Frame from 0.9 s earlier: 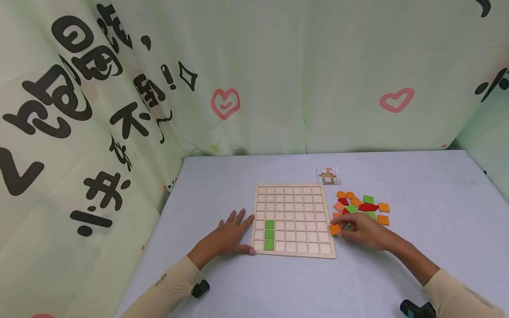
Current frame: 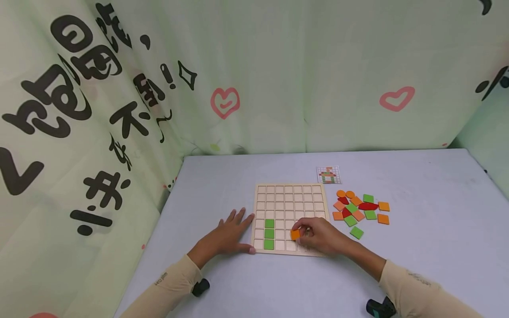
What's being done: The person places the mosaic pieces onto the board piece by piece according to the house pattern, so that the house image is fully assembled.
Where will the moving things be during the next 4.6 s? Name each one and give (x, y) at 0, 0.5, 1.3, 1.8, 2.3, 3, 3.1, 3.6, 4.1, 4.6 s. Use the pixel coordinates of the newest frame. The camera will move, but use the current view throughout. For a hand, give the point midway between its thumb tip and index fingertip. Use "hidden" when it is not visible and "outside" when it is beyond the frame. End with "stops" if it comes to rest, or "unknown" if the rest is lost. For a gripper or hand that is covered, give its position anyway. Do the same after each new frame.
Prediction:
orange square tile: (295, 235) (287, 241) (279, 245) stops
right hand: (301, 235) (293, 241) (287, 243) (286, 244) (291, 242) (336, 225) (345, 223) (380, 216) (387, 216) (386, 218)

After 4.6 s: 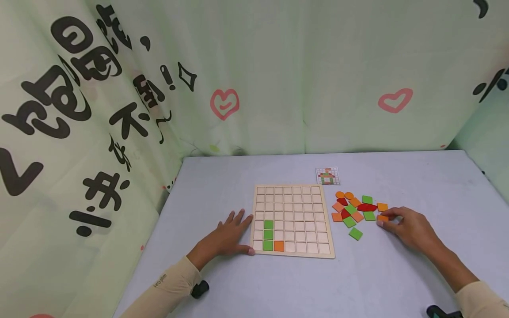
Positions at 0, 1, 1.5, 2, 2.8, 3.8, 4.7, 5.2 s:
orange square tile: (383, 219) (374, 227) (354, 231) (337, 235) (316, 239) (291, 245) stops
right hand: (385, 219) (374, 225) (356, 230) (343, 233) (323, 237) (297, 245) stops

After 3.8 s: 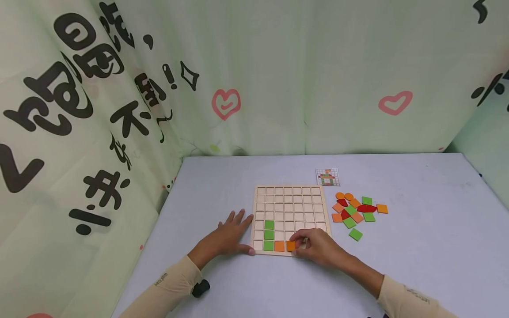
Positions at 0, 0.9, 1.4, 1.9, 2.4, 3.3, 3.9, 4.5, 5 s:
green square tile: (355, 234) (355, 234) (355, 234) (355, 234) (355, 233) (356, 232) (353, 232) (341, 235) (330, 237)
right hand: (298, 246) (297, 245) (300, 245) (332, 235) (357, 231) (357, 232) (355, 231) (345, 234) (335, 235)

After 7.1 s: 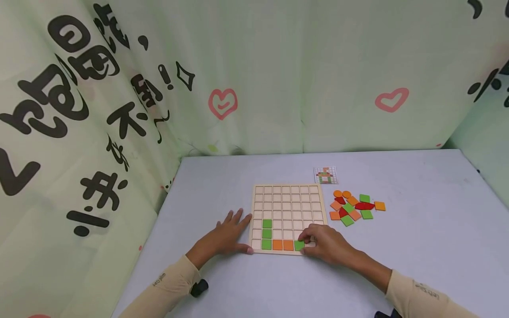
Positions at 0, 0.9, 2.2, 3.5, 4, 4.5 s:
right hand: (306, 245) (330, 227) (350, 219) (352, 226) stops

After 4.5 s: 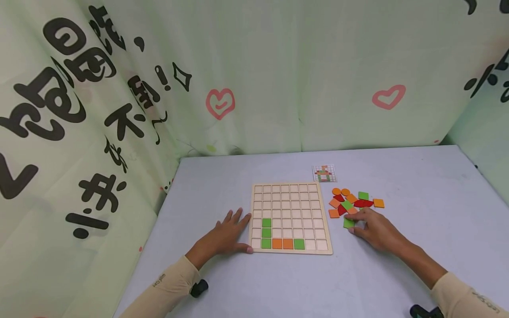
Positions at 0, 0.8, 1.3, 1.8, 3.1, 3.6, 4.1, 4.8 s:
green square tile: (349, 223) (351, 225) (349, 226) (339, 227) (316, 231) (307, 231) (300, 231) (298, 233)
right hand: (351, 224) (351, 224) (349, 226) (342, 227) (320, 230) (312, 229) (306, 231) (304, 232)

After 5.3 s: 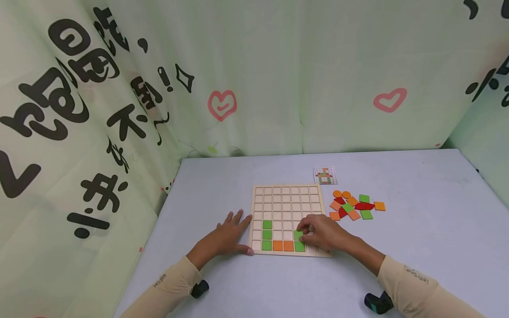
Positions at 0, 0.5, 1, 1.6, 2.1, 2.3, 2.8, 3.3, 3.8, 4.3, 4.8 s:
green square tile: (367, 215) (367, 215) (367, 215) (367, 215) (366, 213) (367, 213) (366, 214) (363, 214) (355, 215) (339, 220) (323, 224)
right hand: (304, 234) (304, 233) (313, 227) (356, 213) (370, 214) (370, 214) (369, 214) (367, 213) (358, 212) (342, 217) (327, 222)

